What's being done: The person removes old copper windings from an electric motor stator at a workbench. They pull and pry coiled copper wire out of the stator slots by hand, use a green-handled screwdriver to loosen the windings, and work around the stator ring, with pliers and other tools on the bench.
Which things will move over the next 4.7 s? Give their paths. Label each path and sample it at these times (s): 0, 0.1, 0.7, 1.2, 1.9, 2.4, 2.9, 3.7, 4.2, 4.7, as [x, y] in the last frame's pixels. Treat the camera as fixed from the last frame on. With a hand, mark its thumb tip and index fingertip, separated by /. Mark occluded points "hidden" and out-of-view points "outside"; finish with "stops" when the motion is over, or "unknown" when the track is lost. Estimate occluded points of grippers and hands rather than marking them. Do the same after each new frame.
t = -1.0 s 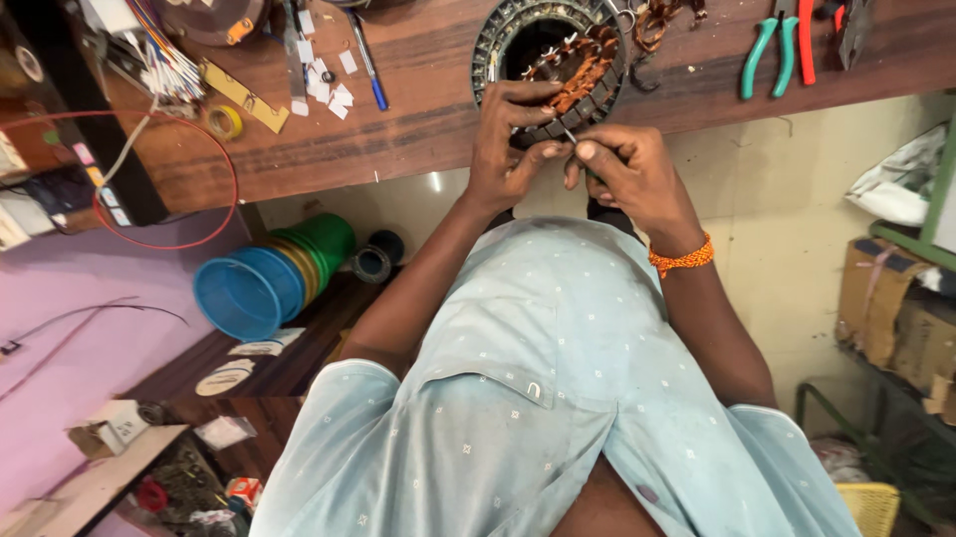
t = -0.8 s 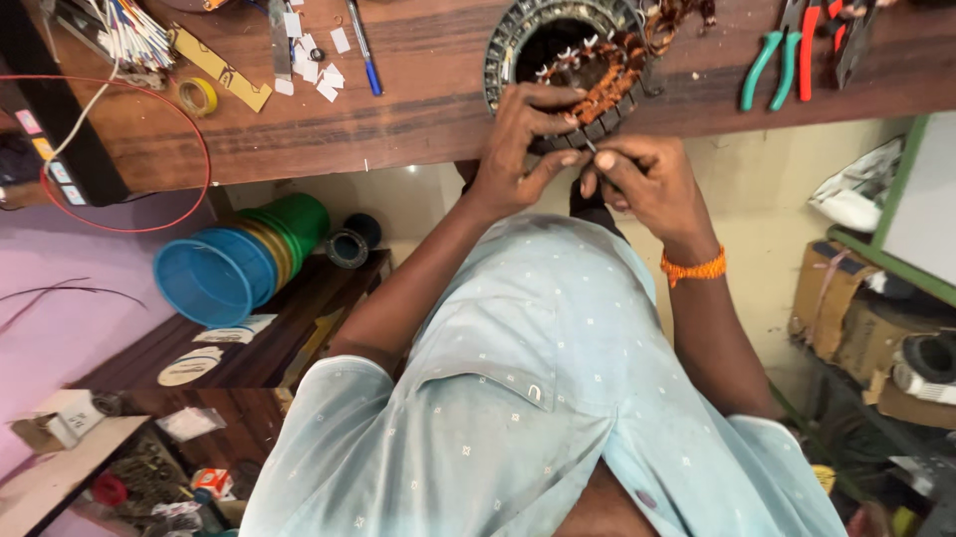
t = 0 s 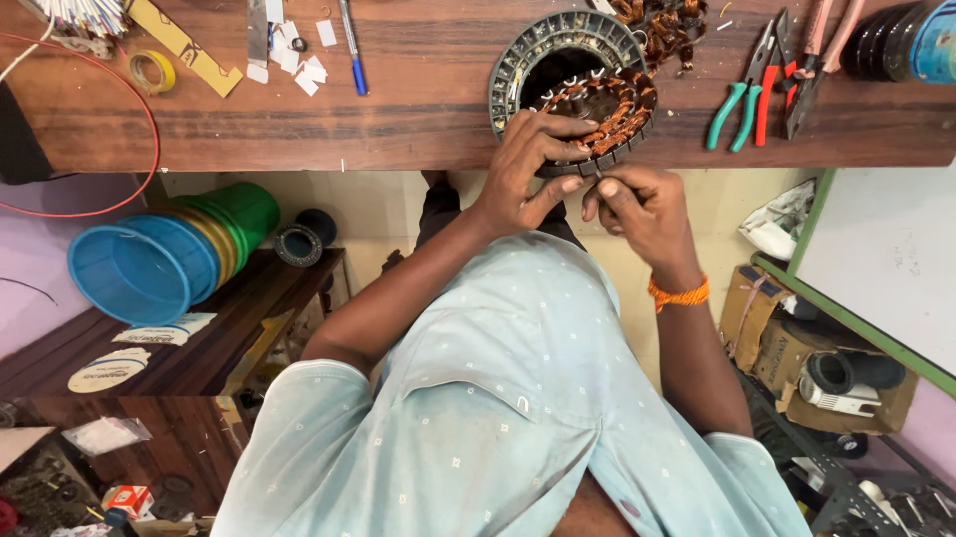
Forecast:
stator ring with copper windings: [597, 119] [599, 118] [604, 108] [605, 109] [603, 109] [610, 113] [605, 107] [620, 117] [612, 125] [612, 121]
green-handled screwdriver: [603, 186] [600, 190] [610, 197] [616, 194] [614, 181] [621, 183] [628, 168] [633, 183] [633, 185] [642, 173]
left hand: [580, 180]/[575, 155] [581, 180]/[575, 155] [591, 175]/[592, 142] [587, 174]/[593, 138] [602, 165]/[588, 132] [606, 172]/[624, 114] [619, 168]/[621, 110] [600, 175]/[659, 124] [606, 163]/[649, 132] [609, 144]/[654, 113]
right hand: [604, 178]/[591, 194] [603, 178]/[586, 192] [608, 188]/[595, 182] [611, 194]/[598, 185] [612, 180]/[593, 172] [613, 182]/[605, 176] [625, 166]/[618, 176] [616, 169]/[622, 161] [616, 167]/[618, 176] [624, 157]/[626, 161]

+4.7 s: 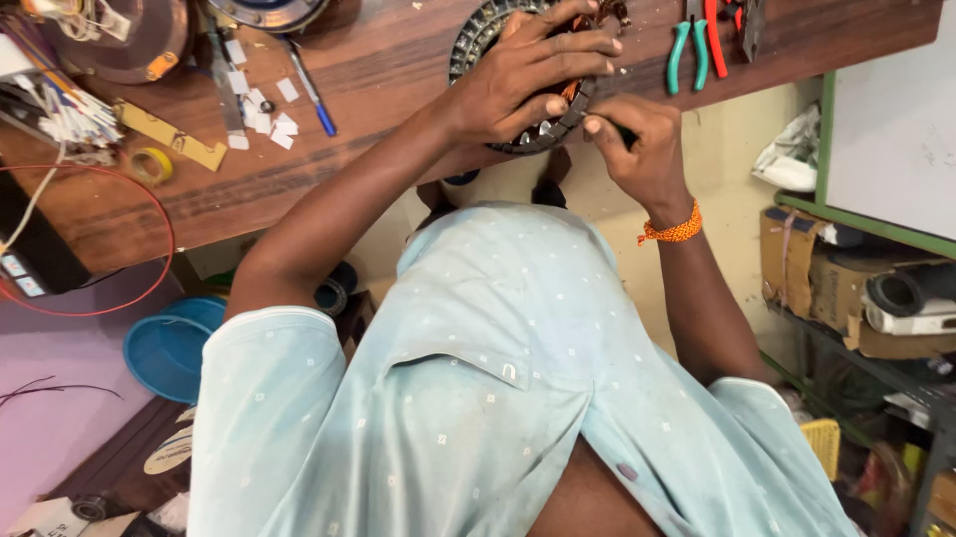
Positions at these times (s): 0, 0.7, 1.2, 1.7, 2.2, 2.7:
green-handled screwdriver: [609, 127] [608, 131] [606, 120] [598, 127] [594, 108] [604, 102]
left hand: [564, 106]/[602, 65] [572, 109]/[605, 66] [559, 110]/[603, 50] [558, 108]/[595, 57] [557, 75]/[588, 47] [565, 37]/[600, 6]
right hand: [587, 116]/[591, 120] [585, 116]/[589, 119] [584, 108]/[592, 101] [582, 116]/[585, 105] [588, 103]/[591, 100] [590, 97]/[591, 89]

